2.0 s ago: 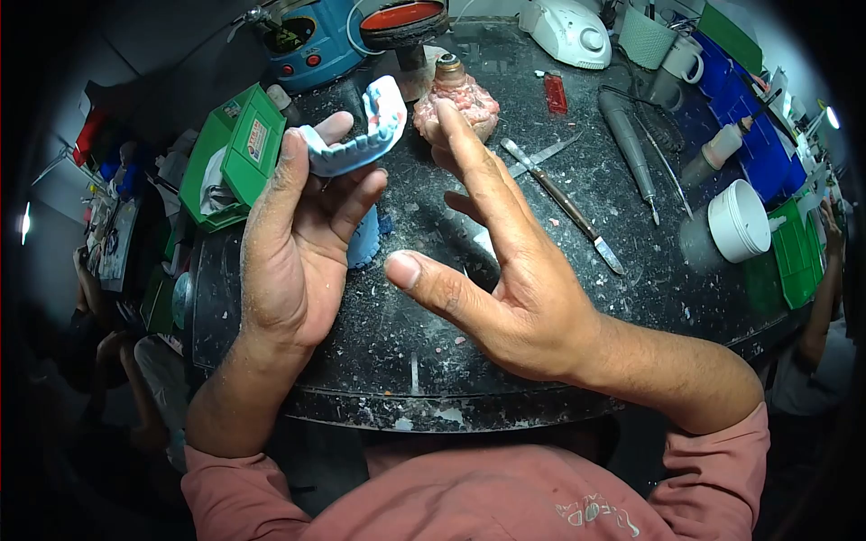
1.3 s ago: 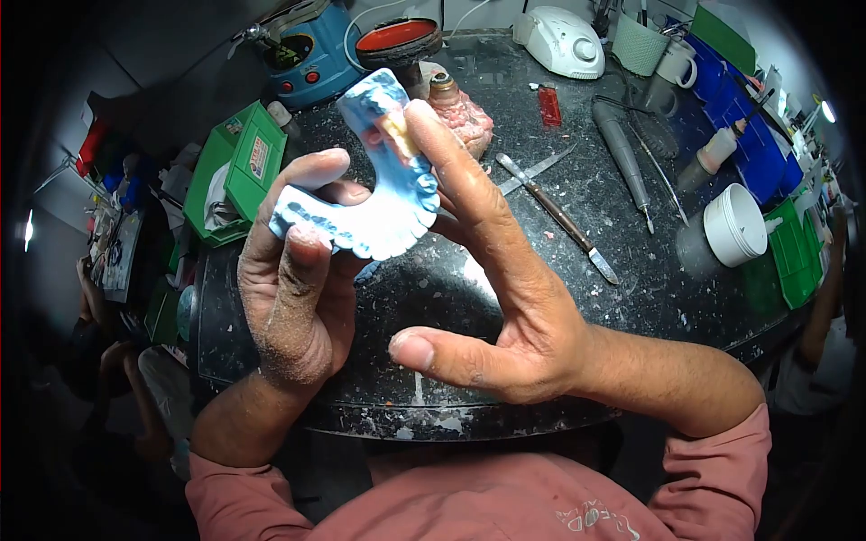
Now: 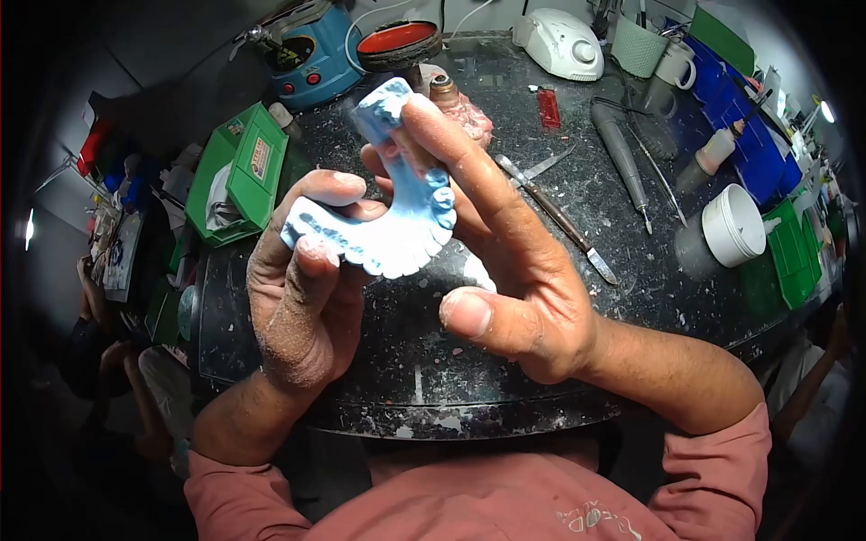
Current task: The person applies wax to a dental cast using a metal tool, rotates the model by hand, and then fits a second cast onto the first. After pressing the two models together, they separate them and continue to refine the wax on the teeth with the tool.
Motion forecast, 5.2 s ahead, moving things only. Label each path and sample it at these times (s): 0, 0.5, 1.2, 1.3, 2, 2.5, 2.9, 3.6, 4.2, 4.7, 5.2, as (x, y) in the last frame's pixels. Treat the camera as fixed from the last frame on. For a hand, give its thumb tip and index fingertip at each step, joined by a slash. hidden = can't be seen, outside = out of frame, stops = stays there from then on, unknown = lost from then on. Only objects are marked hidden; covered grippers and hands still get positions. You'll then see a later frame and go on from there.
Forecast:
blue horseshoe-shaped lower dental cast with pink wax: (403, 216) (354, 229) (352, 271) (352, 272) (344, 269) (329, 170) (355, 185) (380, 192) (392, 207) (404, 206) (389, 189)
wax knife with wooden handle: (558, 219) (558, 219) (558, 219) (558, 219) (558, 219) (542, 210) (607, 106) (508, 1) (545, 69) (534, 79) (536, 77)
left hand: (290, 252)/(337, 176) (235, 323)/(264, 181) (236, 412)/(254, 192) (236, 419)/(252, 192) (161, 317)/(277, 194) (228, 179)/(286, 132) (319, 199)/(361, 141) (371, 218)/(378, 168) (356, 264)/(401, 167) (426, 255)/(410, 167) (416, 241)/(387, 150)
right hand: (453, 324)/(416, 121) (444, 387)/(456, 102) (450, 415)/(415, 200) (450, 412)/(413, 202) (455, 343)/(441, 162) (533, 214)/(582, 212) (617, 64)/(595, 77) outside (565, 66)/(535, 61) (568, 77)/(534, 76) unknown

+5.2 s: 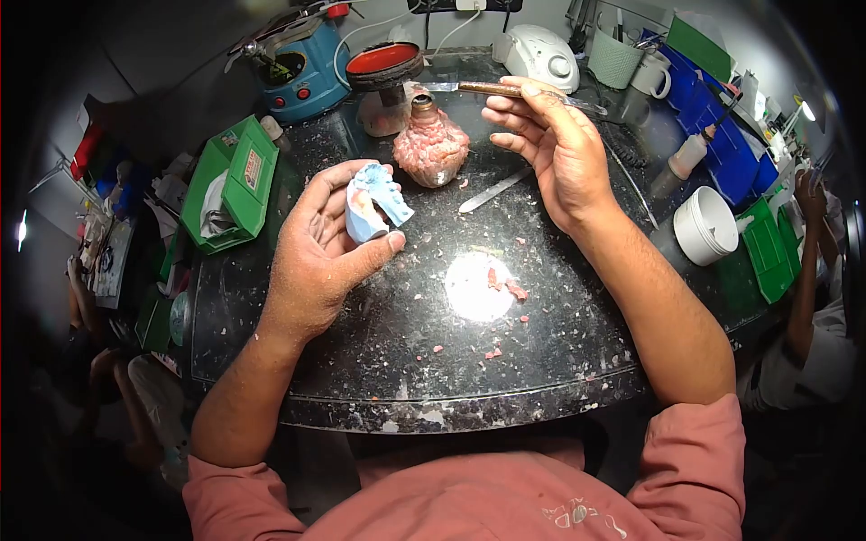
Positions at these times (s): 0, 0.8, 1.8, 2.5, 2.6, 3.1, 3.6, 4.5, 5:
wax knife with wooden handle: (507, 95) (510, 90) (509, 90) (512, 92) (512, 92) (508, 94) (451, 148) (459, 157) (471, 138)

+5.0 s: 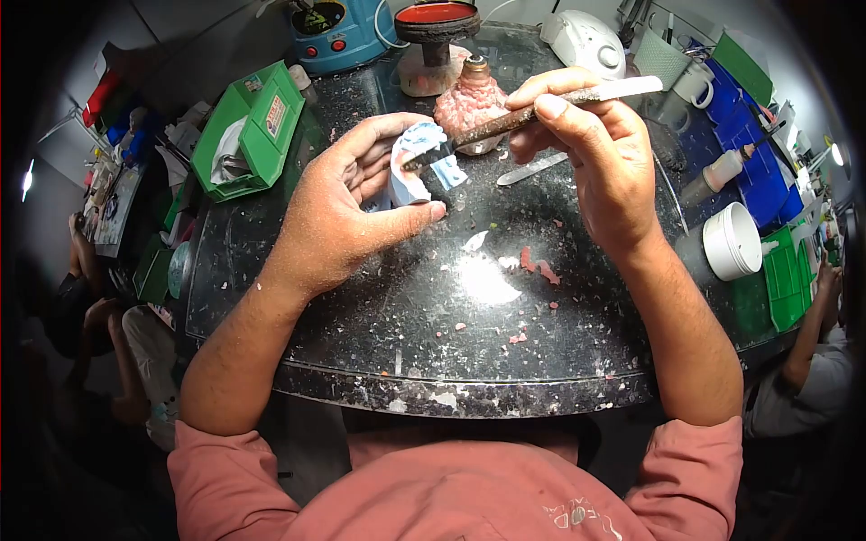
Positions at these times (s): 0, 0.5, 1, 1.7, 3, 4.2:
blue horseshoe-shaped lower dental cast with pink wax: (420, 155) (422, 155) (423, 161) (427, 168) (426, 171) (420, 168)
wax knife with wooden handle: (539, 103) (551, 88) outside (576, 58) (516, 111) (521, 106)

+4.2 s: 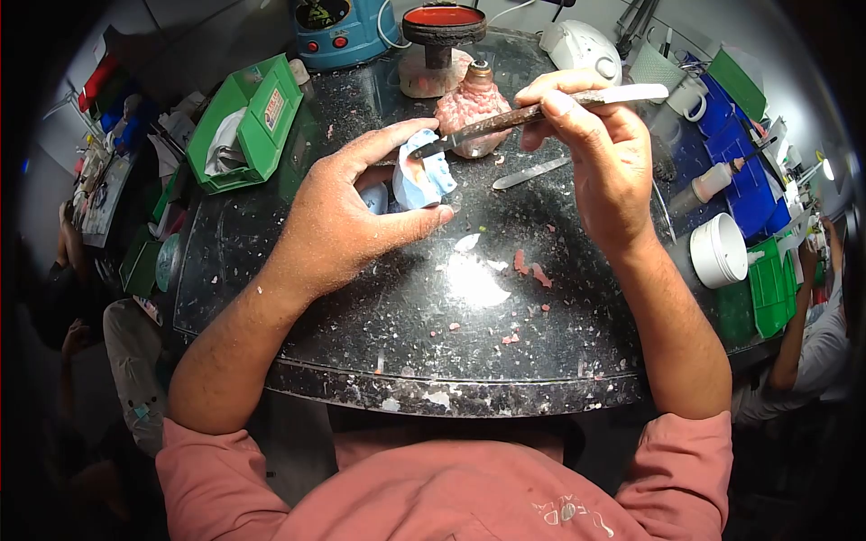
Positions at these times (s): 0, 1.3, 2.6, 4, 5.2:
blue horseshoe-shaped lower dental cast with pink wax: (422, 168) hidden (433, 152) (386, 154) (382, 125)
wax knife with wooden handle: (528, 114) (530, 126) (588, 86) (595, 91) (569, 65)
right hand: (559, 101)/(534, 96) (562, 106)/(532, 109) (621, 82)/(598, 82) (620, 85)/(600, 86) (607, 68)/(579, 62)

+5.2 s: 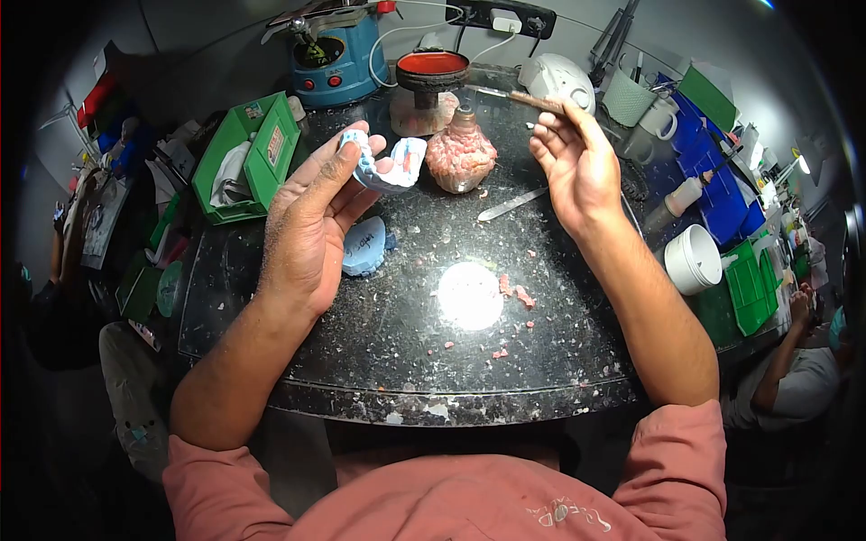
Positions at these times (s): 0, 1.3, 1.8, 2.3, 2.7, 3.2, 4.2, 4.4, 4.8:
blue horseshoe-shaped lower dental cast with pink wax: (383, 168) (395, 187) (392, 184) (395, 182) (395, 182) (394, 182) (390, 180) (381, 177) (370, 159)
wax knife with wooden handle: (544, 104) (512, 149) (510, 154) (509, 157) (510, 155) (510, 159) (572, 185) (560, 201) hidden
left hand: (344, 147)/(360, 130) (374, 165)/(385, 136) (364, 159)/(378, 133) (365, 157)/(379, 132) (368, 159)/(379, 130) (364, 161)/(377, 132) (350, 150)/(369, 133) (335, 150)/(350, 134) (325, 146)/(339, 132)
right hand: (578, 105)/(552, 101) (542, 140)/(519, 138) (535, 147)/(514, 143) (538, 146)/(515, 144) (538, 145)/(515, 143) (536, 149)/(513, 145) (552, 145)/(559, 169) (544, 192)/(558, 192) (534, 156)/(545, 168)

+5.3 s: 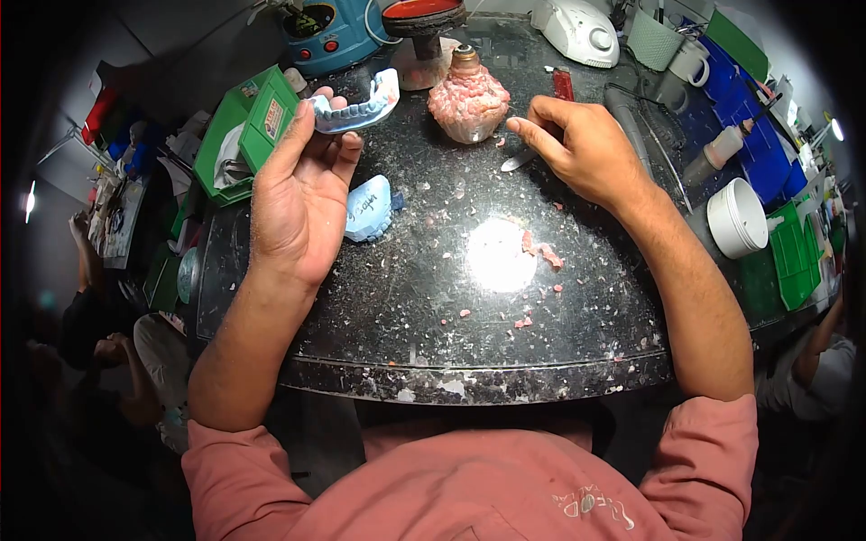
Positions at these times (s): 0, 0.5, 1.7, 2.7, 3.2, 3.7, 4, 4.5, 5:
blue horseshoe-shaped lower dental cast with pink wax: (356, 111) (370, 134) (463, 249) (581, 84) (582, 91) (583, 96) (587, 100) (563, 107) (536, 185)
blue upper dental cast with full palate: (367, 208) (367, 208) hidden (357, 191) (398, 150) (400, 142) (400, 144) (411, 141) (428, 140)
dark blue articulating paper strip: (398, 202) (398, 202) hidden (393, 179) (431, 135) (449, 146) (449, 151) (462, 146) (496, 83)
left hand: (298, 110)/(312, 92) (318, 110)/(355, 95) (475, 216)/(484, 202) (368, 225)/(383, 154) (380, 107)/(445, 135) (346, 116)/(436, 111) (345, 122)/(432, 111) (346, 129)/(439, 115) (408, 161)/(425, 107)
right hand: (522, 125)/(543, 137) (502, 148)/(513, 135) (490, 184)/(471, 218) (669, 95)/(563, 66) (664, 93)/(561, 72) (666, 95)/(562, 64) (671, 102)/(568, 61) (654, 131)/(543, 75) (561, 243)/(525, 88)

